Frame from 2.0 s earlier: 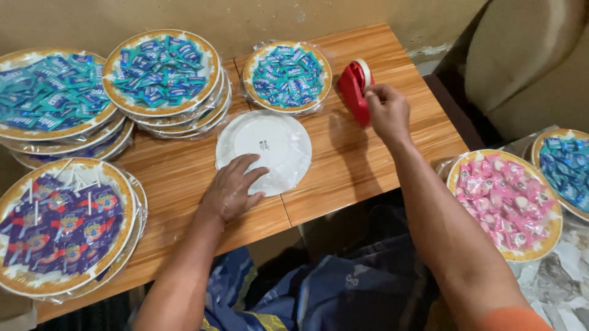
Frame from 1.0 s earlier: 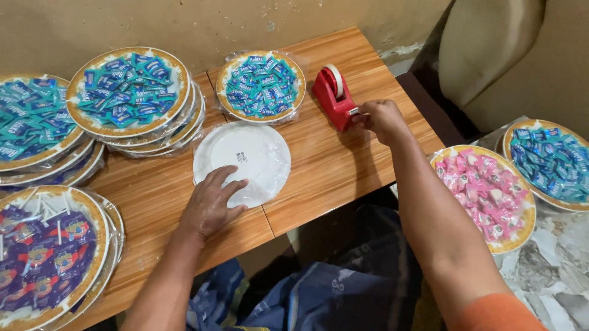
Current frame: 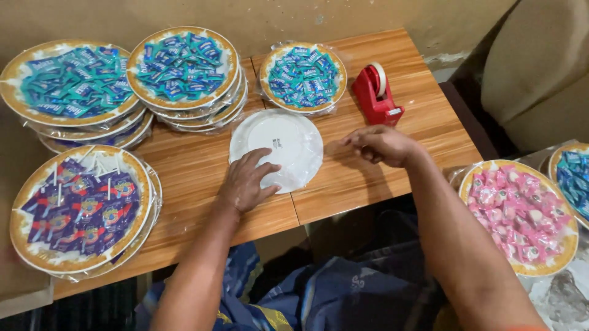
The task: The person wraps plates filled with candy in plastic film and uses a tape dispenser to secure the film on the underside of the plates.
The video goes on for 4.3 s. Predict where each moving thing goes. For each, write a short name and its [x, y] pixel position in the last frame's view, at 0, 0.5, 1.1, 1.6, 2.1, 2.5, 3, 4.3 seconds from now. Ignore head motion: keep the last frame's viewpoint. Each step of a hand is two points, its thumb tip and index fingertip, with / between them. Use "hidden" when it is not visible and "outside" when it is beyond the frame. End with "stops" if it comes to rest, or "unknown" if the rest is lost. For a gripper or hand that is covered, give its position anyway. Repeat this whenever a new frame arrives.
gold-rimmed plate of pink candy: [276, 150] [275, 149] [276, 150] [275, 150] [275, 150] [274, 150] [277, 150] [278, 165]
left hand: [277, 189]/[278, 171] [281, 186]/[278, 172] [283, 173]/[277, 171] [283, 172]/[277, 171] [282, 172]/[275, 169] [282, 172]/[273, 170] [235, 146]/[232, 150] [231, 167]/[232, 164]
right hand: [354, 140]/[345, 142] [304, 179]/[285, 169] [305, 178]/[285, 164] [305, 180]/[286, 164] [305, 178]/[284, 167] [302, 184]/[280, 153] [321, 141]/[322, 138] [328, 148]/[323, 151]

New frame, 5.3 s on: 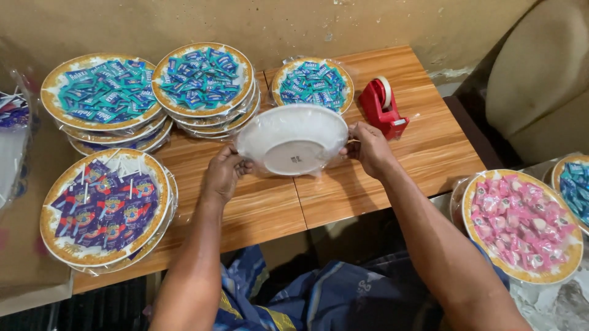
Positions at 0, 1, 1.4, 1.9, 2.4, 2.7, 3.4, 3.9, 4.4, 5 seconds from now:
gold-rimmed plate of pink candy: [292, 140] [296, 171] [296, 174] [318, 160] [476, 162] outside outside outside outside outside
gold-rimmed plate of pink candy: [523, 226] [523, 226] [523, 226] [523, 226] [523, 226] [523, 226] [516, 224] [506, 221] [509, 230] [581, 308]
left hand: [242, 156]/[243, 152] [249, 163]/[246, 164] [254, 177]/[251, 172] [256, 172]/[259, 166] [395, 155]/[394, 151] [504, 201]/[509, 190] [489, 205]/[483, 188] [462, 202]/[458, 190] [467, 206]/[448, 194] [534, 282]/[500, 269]
right hand: [350, 128]/[346, 131] [336, 157]/[339, 153] [330, 173]/[328, 161] [360, 147]/[354, 134] [514, 158]/[510, 148] outside outside outside [568, 247]/[563, 242] outside

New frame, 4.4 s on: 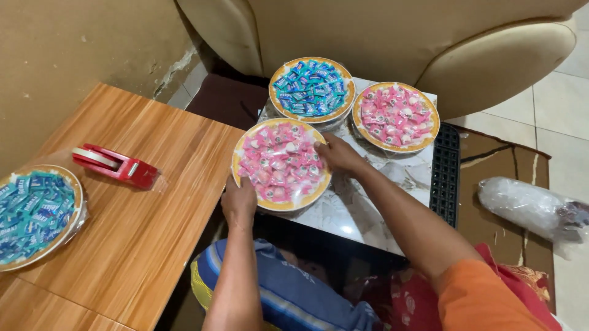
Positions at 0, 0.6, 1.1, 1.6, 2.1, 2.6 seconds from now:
gold-rimmed plate of pink candy: [282, 164] [349, 173] [353, 164] [403, 110] stops
gold-rimmed plate of pink candy: hidden hidden [335, 206] [341, 179] [342, 179] [333, 185]
left hand: [244, 176]/[233, 174] [311, 190]/[301, 194] [295, 185]/[296, 189] [301, 190]/[296, 190] [301, 190]/[296, 185] [294, 193]/[287, 192]
right hand: [314, 142]/[315, 137] [374, 143]/[375, 148] [384, 129]/[383, 133] [441, 119]/[440, 127] [419, 165]/[411, 174] [373, 182]/[370, 182]

